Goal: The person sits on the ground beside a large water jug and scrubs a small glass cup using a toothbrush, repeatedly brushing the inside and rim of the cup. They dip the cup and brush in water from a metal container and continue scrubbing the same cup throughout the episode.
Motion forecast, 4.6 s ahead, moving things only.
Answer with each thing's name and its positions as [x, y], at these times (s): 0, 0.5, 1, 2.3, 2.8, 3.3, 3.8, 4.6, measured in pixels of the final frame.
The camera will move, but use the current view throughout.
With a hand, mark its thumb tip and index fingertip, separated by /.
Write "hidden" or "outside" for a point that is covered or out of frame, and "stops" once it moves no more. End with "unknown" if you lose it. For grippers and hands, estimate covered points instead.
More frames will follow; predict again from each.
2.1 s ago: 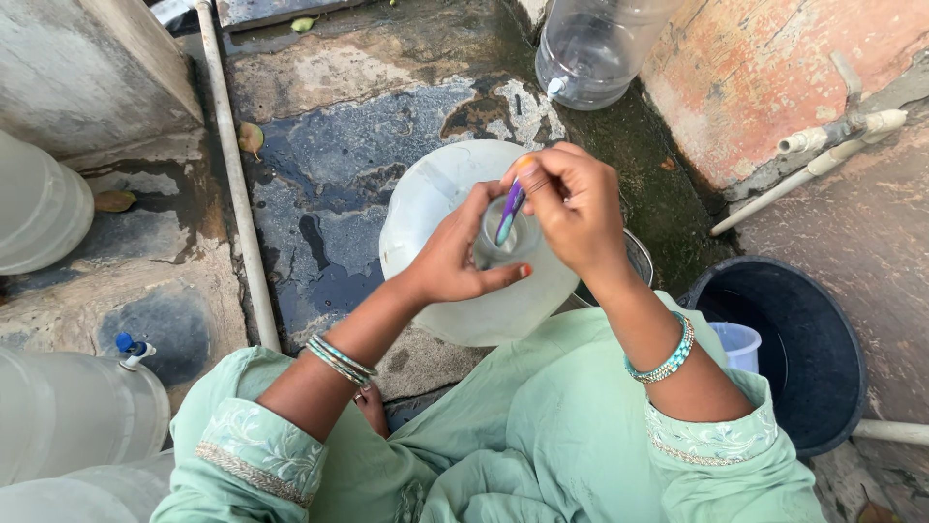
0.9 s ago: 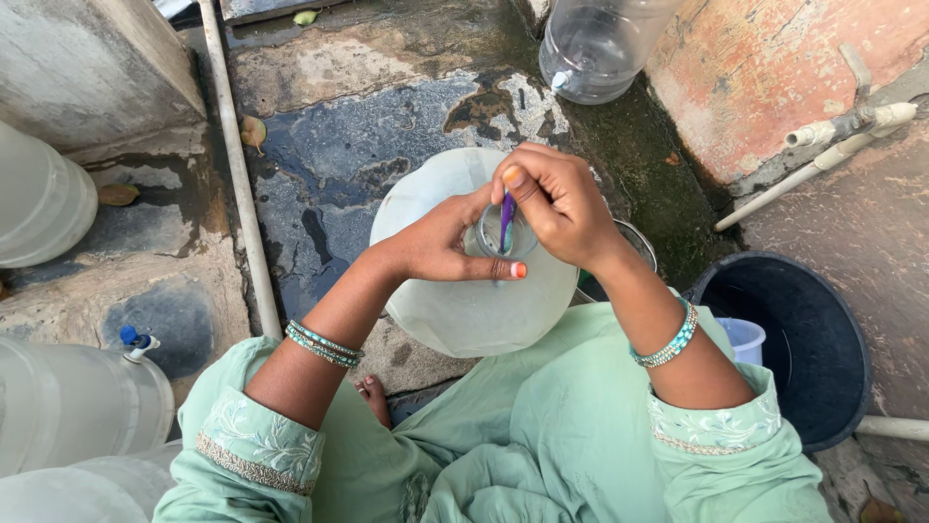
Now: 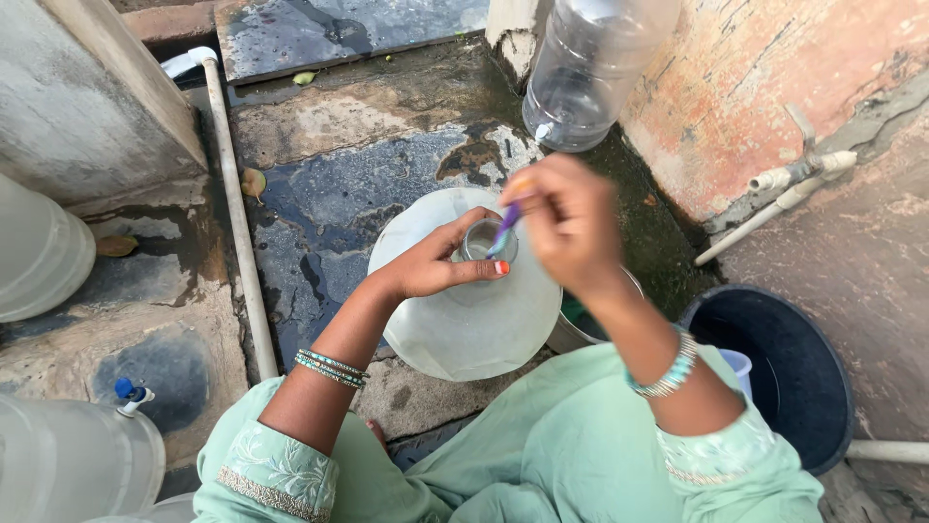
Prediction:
purple and teal toothbrush: [509, 221] [495, 223] [478, 237] [525, 246] [494, 258] [496, 264] [532, 241] hidden
left hand: [501, 275]/[504, 224] [488, 276]/[493, 224] [464, 293]/[486, 227] [479, 300]/[503, 248] [469, 301]/[505, 241] [466, 302]/[503, 250] [502, 313]/[505, 235] [490, 323]/[497, 258]
right hand: [517, 176]/[511, 197] [499, 181]/[492, 201] [473, 194]/[469, 212] [545, 205]/[534, 228] [487, 214]/[490, 241] [488, 216]/[491, 237] [547, 194]/[534, 219] [468, 244]/[471, 252]

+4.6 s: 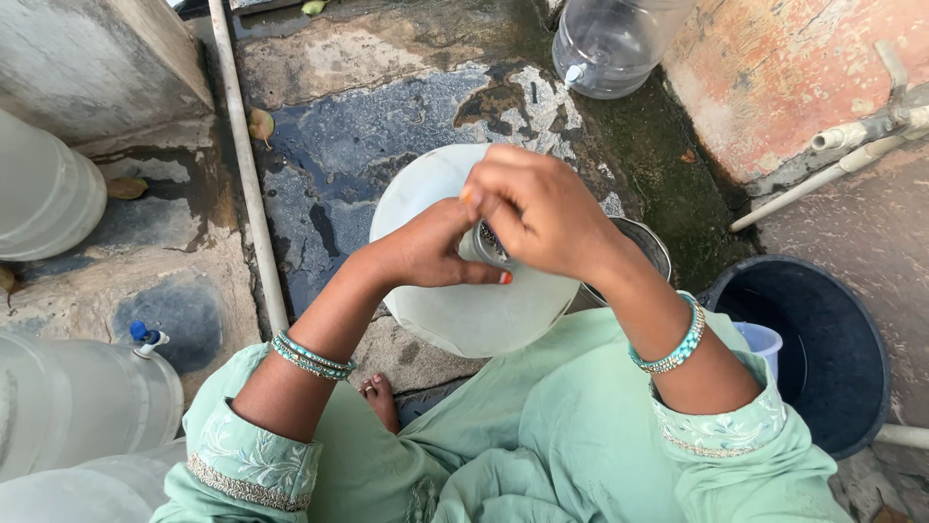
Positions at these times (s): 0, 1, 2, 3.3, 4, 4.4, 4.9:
purple and teal toothbrush: hidden [492, 226] [499, 216] [559, 226] [554, 243] [558, 231] hidden
left hand: [500, 285]/[512, 215] [507, 297]/[523, 231] [494, 258]/[514, 185] [505, 254]/[533, 208] [500, 259]/[532, 215] [503, 257]/[533, 211] [496, 257]/[515, 226]
right hand: [477, 199]/[481, 207] [490, 230]/[494, 225] [487, 187]/[485, 197] [639, 210]/[600, 210] [611, 233]/[581, 236] [621, 212]/[585, 219] [482, 206]/[496, 218]

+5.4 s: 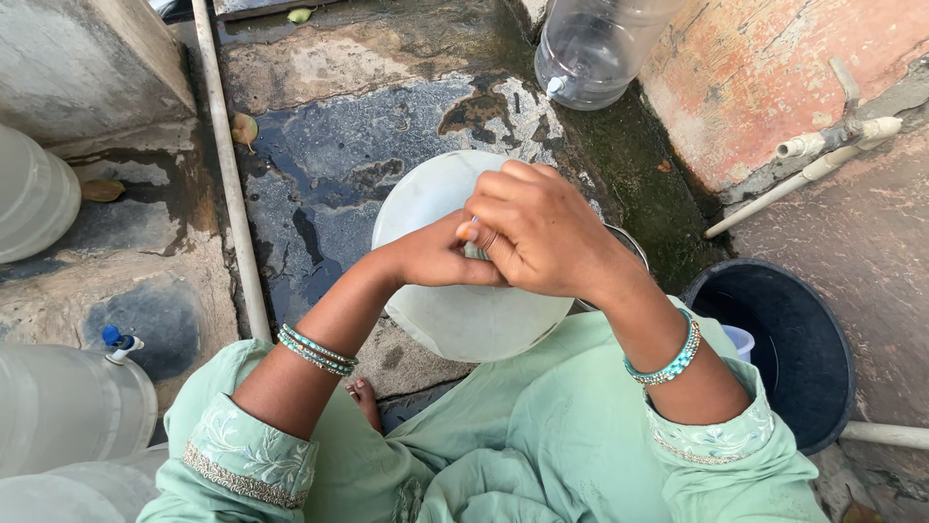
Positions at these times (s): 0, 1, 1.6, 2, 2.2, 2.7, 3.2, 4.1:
purple and teal toothbrush: hidden [511, 236] [497, 214] [489, 207] [521, 197] [502, 206] [494, 217] hidden
large white water jug with X mark: [473, 259] [467, 262] [464, 248] [460, 245] [459, 242] [457, 243] [457, 245] [469, 258]
left hand: [497, 279]/[518, 247] [501, 297]/[521, 225] [506, 258]/[526, 183] [500, 245]/[520, 187] [500, 243]/[515, 193] [494, 241]/[507, 190] [488, 243]/[502, 185] [515, 282]/[527, 232]
right hand: [469, 233]/[485, 227] [494, 205]/[509, 208] [486, 210]/[487, 199] [480, 192]/[484, 193] [538, 162]/[525, 178] [512, 166]/[504, 191] [491, 174]/[494, 198] [479, 213]/[490, 227]

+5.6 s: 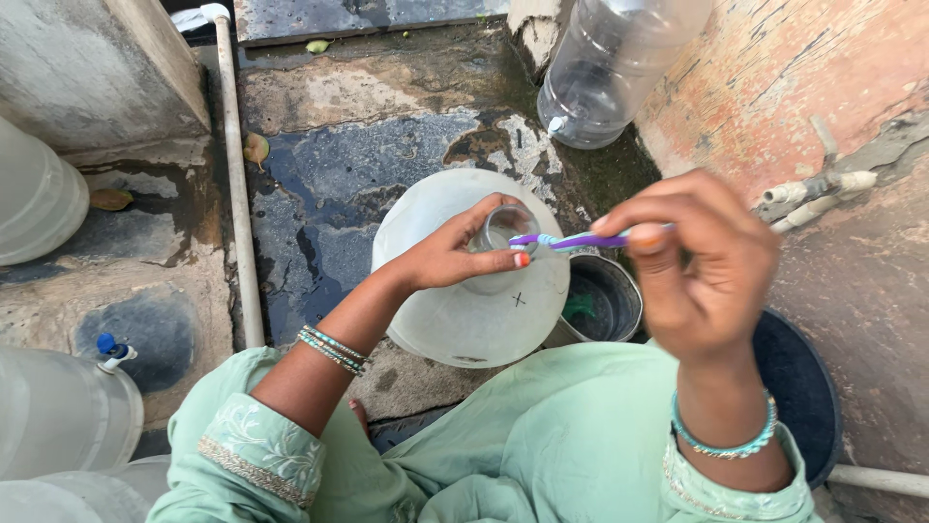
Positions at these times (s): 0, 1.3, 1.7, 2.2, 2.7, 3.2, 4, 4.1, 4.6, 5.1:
purple and teal toothbrush: [588, 240] [563, 227] [578, 219] [528, 207] [581, 206] [564, 205] [552, 224] [506, 232] [539, 233] [569, 233]
left hand: [520, 264]/[527, 220] [520, 267]/[525, 216] [512, 253]/[514, 201] [520, 261]/[524, 196] [510, 260]/[518, 198] [508, 266]/[515, 202] [502, 270]/[508, 217] [505, 273]/[509, 220] [515, 284]/[526, 227] [511, 277]/[520, 223]
right hand: [625, 220]/[600, 227] [607, 211]/[571, 201] [633, 201]/[600, 199] [546, 180]/[526, 182] [645, 178]/[615, 177] [619, 172]/[588, 176] [600, 204]/[572, 210] [520, 207]/[511, 219] [571, 201]/[551, 215] [639, 211]/[601, 220]

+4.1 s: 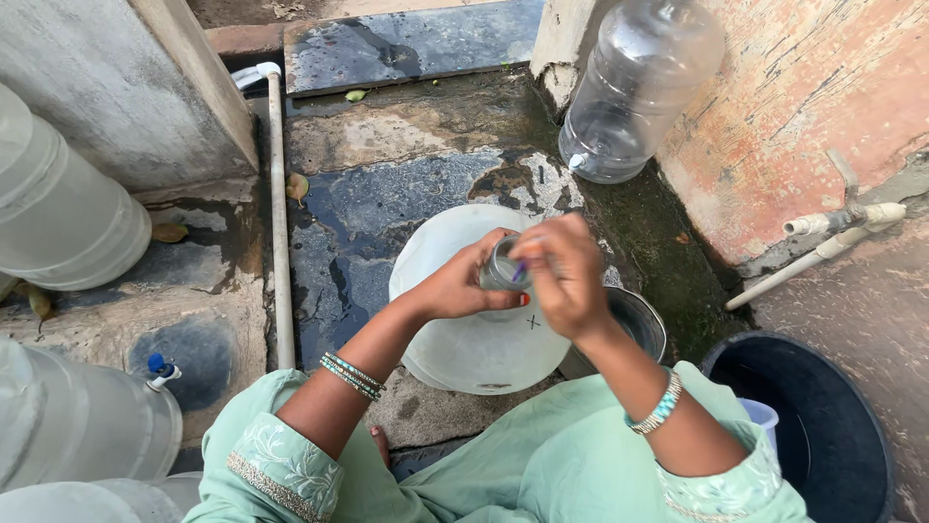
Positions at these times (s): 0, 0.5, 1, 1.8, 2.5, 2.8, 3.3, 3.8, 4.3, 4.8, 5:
purple and teal toothbrush: [523, 266] [554, 267] [580, 266] [533, 281] [560, 274] [582, 280] [610, 282] [610, 294] [558, 281] [523, 272] [528, 273]
left hand: [524, 305]/[528, 255] [534, 316]/[544, 261] [529, 309]/[539, 257] [534, 319]/[546, 263] [539, 324]/[552, 271] [537, 324]/[549, 268] [535, 323]/[547, 267] [536, 328]/[553, 273] [534, 299]/[524, 230] [545, 330]/[546, 250] [551, 322]/[542, 260]
right hand: [535, 242]/[528, 254] [582, 237]/[565, 250] [645, 247]/[612, 255] [542, 244]/[540, 264] [588, 246]/[579, 253] [631, 265]/[613, 278] [681, 278]/[642, 283] [665, 291]/[629, 293] [530, 257]/[533, 270] [525, 258]/[521, 262] [531, 256]/[527, 260]

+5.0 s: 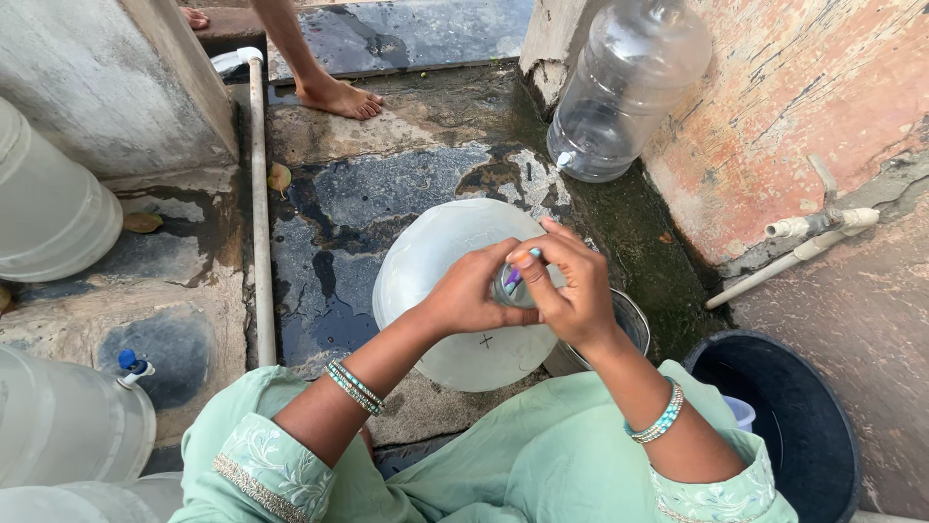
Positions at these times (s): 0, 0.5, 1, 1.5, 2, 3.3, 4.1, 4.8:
purple and teal toothbrush: [518, 270] [524, 275] [563, 276] [565, 280] [572, 259] [516, 259] [533, 257] [573, 258]
left hand: [540, 320]/[532, 258] [536, 321]/[530, 263] [536, 316]/[526, 261] [531, 319]/[524, 265] [522, 301]/[511, 248] [523, 301]/[513, 244] [537, 312]/[525, 255] [533, 308]/[521, 257]
right hand: [522, 254]/[517, 257] [533, 255]/[524, 262] [606, 253]/[582, 262] [599, 261]/[575, 269] [614, 233]/[585, 246] [529, 225]/[520, 242] [547, 220]/[538, 243] [622, 217]/[589, 237]

